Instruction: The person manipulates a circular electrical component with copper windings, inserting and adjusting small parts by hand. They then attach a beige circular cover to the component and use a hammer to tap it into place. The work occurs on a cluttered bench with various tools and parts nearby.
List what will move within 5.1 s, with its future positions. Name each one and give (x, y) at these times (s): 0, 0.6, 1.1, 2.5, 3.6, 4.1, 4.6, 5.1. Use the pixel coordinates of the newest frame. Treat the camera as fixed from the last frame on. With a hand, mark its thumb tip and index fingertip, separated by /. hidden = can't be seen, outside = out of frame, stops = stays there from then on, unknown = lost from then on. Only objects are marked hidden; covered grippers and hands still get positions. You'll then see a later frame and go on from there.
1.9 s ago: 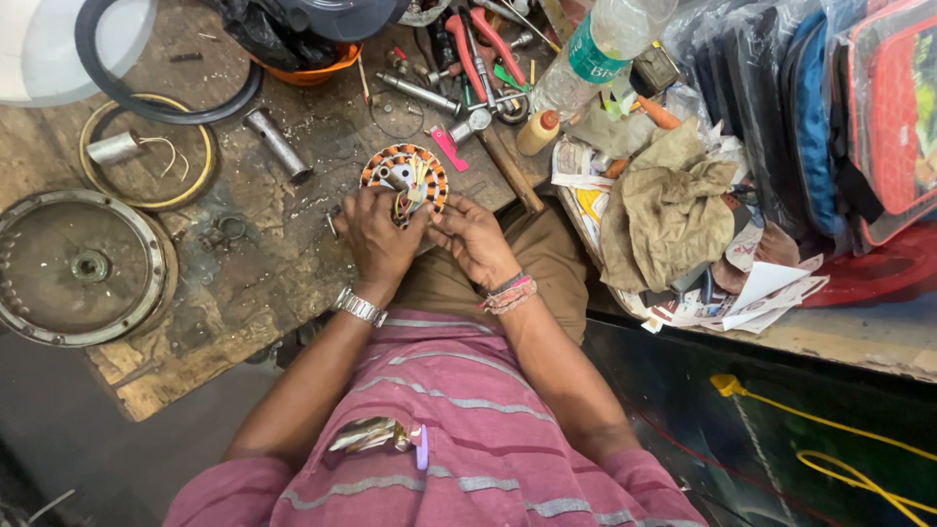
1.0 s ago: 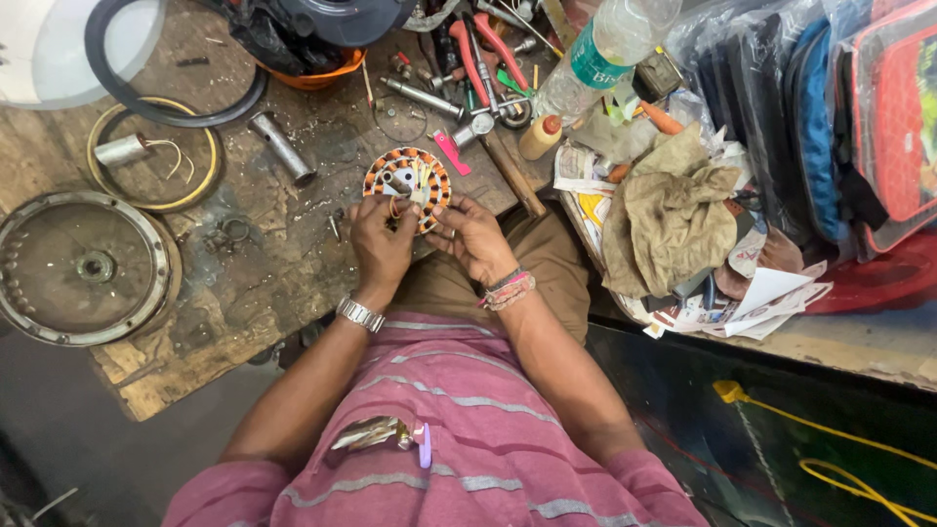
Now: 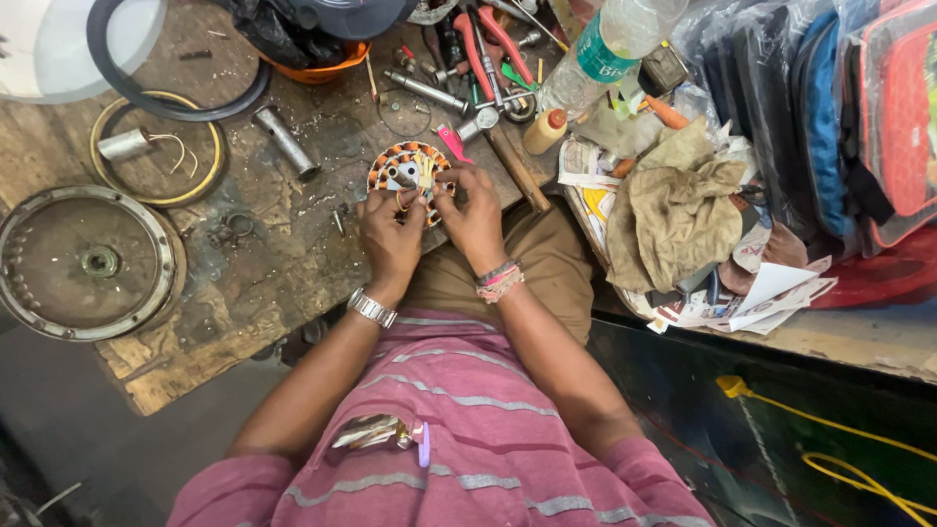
left hand: (421, 203)/(416, 196) (364, 191)/(362, 187) (411, 174)/(424, 146) (414, 171)/(409, 163) (411, 165)/(406, 158) (420, 157)/(410, 144) (416, 161)/(407, 147) (418, 181)/(412, 148)
right hand: (438, 190)/(443, 177) (440, 190)/(445, 181) (452, 178)/(452, 166) (439, 193)/(441, 179) (432, 193)/(427, 171) (435, 189)/(430, 169) (438, 193)/(423, 169) (428, 175)/(435, 161)

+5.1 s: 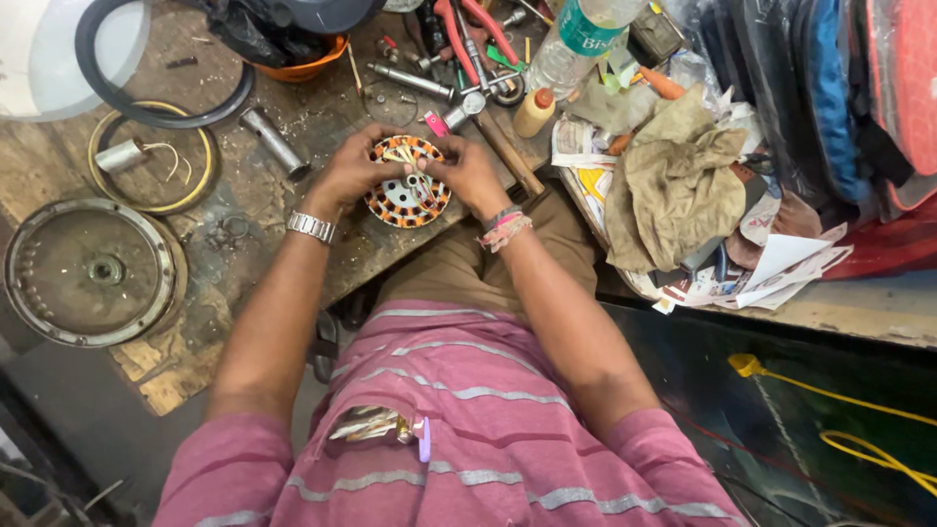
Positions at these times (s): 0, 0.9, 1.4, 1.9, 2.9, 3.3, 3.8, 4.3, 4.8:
left hand: (410, 173)/(403, 139) (392, 155)/(402, 136) (354, 136)/(350, 122) (401, 215)/(406, 217) (400, 210)/(396, 203) (400, 210)/(402, 211) (403, 211)/(389, 217) (391, 198)/(384, 193) (423, 228)/(362, 148)
right hand: (421, 165)/(429, 151) (426, 167)/(434, 147) (410, 229)/(413, 211) (424, 224)/(417, 205) (433, 202)/(433, 195) (420, 220)/(418, 208) (424, 222)/(424, 210) (432, 211)/(436, 202) (434, 196)/(436, 188)

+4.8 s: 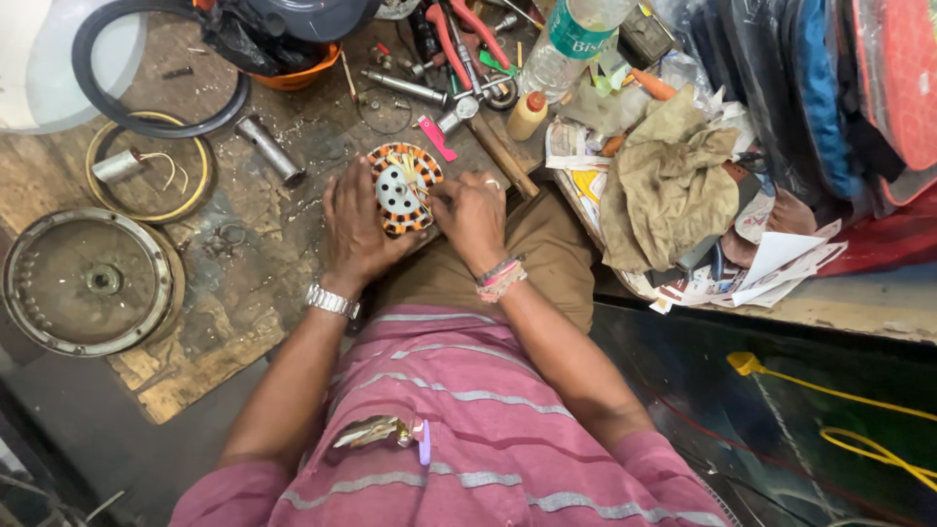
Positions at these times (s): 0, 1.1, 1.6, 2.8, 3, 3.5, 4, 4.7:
right hand: (432, 202)/(433, 194) (409, 189)/(409, 182) (428, 186)/(436, 176) (416, 188)/(425, 184) (408, 189)/(415, 182) (414, 197)/(419, 184) (414, 189)/(420, 185) (426, 195)/(424, 181)

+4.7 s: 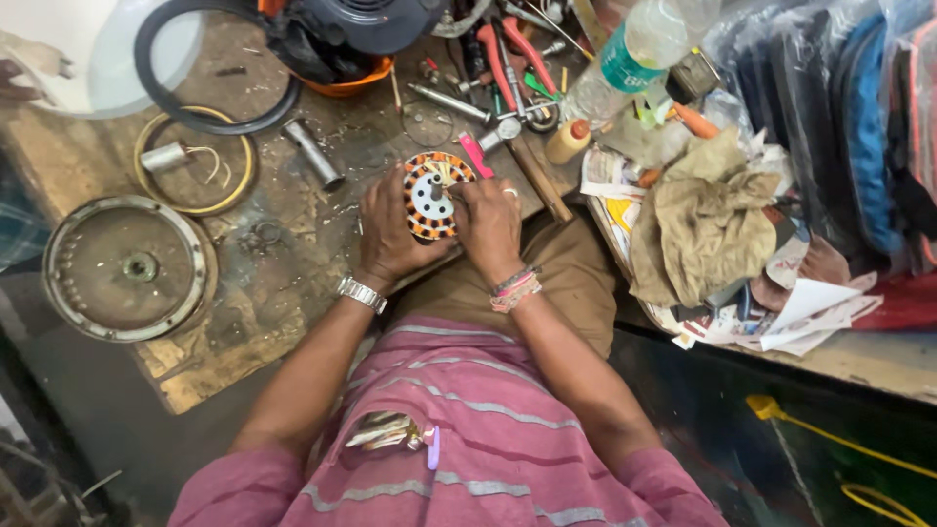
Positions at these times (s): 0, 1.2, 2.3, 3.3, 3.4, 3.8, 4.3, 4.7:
circular stator with copper windings and central shaft: (438, 195) (432, 192) (428, 192) (440, 196) (438, 197) (436, 192) (457, 218) (451, 216)
small green-handled screwdriver: (536, 85) (536, 85) (536, 85) hidden hidden hidden hidden (521, 106)
left hand: (454, 239)/(397, 164) (444, 208)/(398, 157) (429, 186)/(429, 169) (435, 187)/(431, 167) (435, 187)/(431, 166) (437, 193)/(427, 167) (442, 185)/(434, 146) (441, 189)/(441, 159)
right hand: (455, 206)/(454, 192) (469, 197)/(469, 182) (452, 210)/(463, 188) (492, 100)/(495, 96) (494, 90)/(501, 74) (493, 88)/(484, 82) (484, 84)/(492, 80) (494, 104)/(513, 97)

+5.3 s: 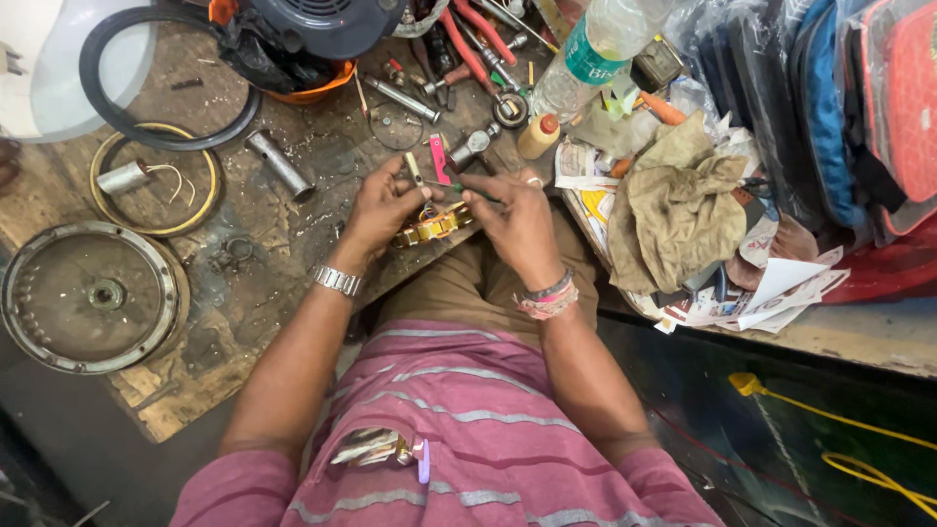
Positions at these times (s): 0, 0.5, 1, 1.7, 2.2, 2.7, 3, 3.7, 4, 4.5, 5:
left hand: (429, 192)/(432, 161) (429, 193)/(429, 157) (425, 190)/(427, 157) (423, 192)/(421, 149) (428, 192)/(429, 150) (432, 192)/(433, 151) (434, 193)/(436, 149) (428, 188)/(427, 153) (429, 187)/(426, 146) stops
right hand: (470, 200)/(469, 181) (452, 202)/(441, 182) (468, 194)/(465, 175) (465, 187)/(460, 176) (461, 193)/(448, 177) (461, 193)/(456, 175) (447, 194)/(448, 176) (459, 198)/(460, 181) (455, 196)/(455, 181) (449, 197)/(449, 181) (465, 196)/(465, 176)

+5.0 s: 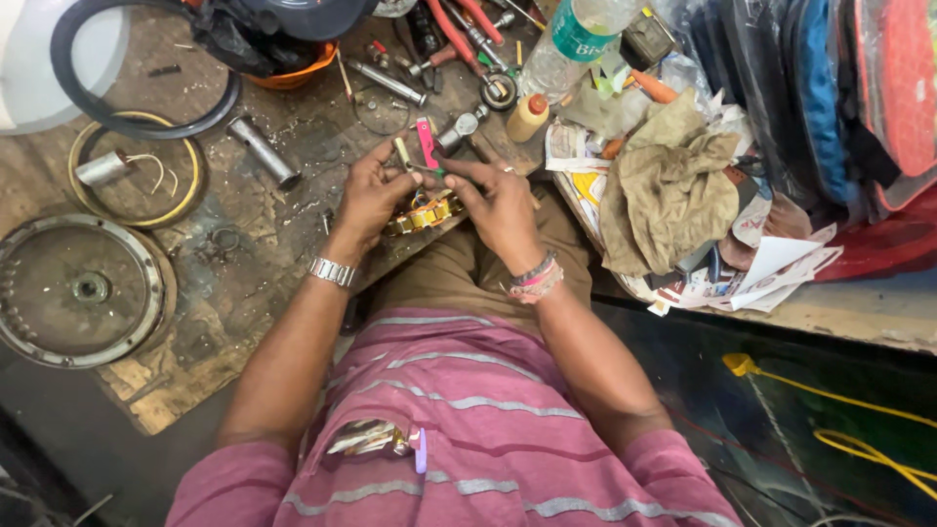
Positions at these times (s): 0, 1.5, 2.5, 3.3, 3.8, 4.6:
circular stator with copper windings and central shaft: (425, 212) (427, 219) (418, 191) (405, 188) stops
small green-handled screwdriver: (435, 173) (437, 175) (454, 109) (429, 118) stops
left hand: (418, 177)/(413, 132) (424, 178)/(418, 127) (410, 177)/(399, 127) (411, 181)/(405, 161) stops
right hand: (454, 183)/(454, 163) (448, 175)/(448, 166) (454, 130)/(454, 109) (421, 195)/(423, 188) (431, 204)/(434, 189) (433, 193)/(437, 185)

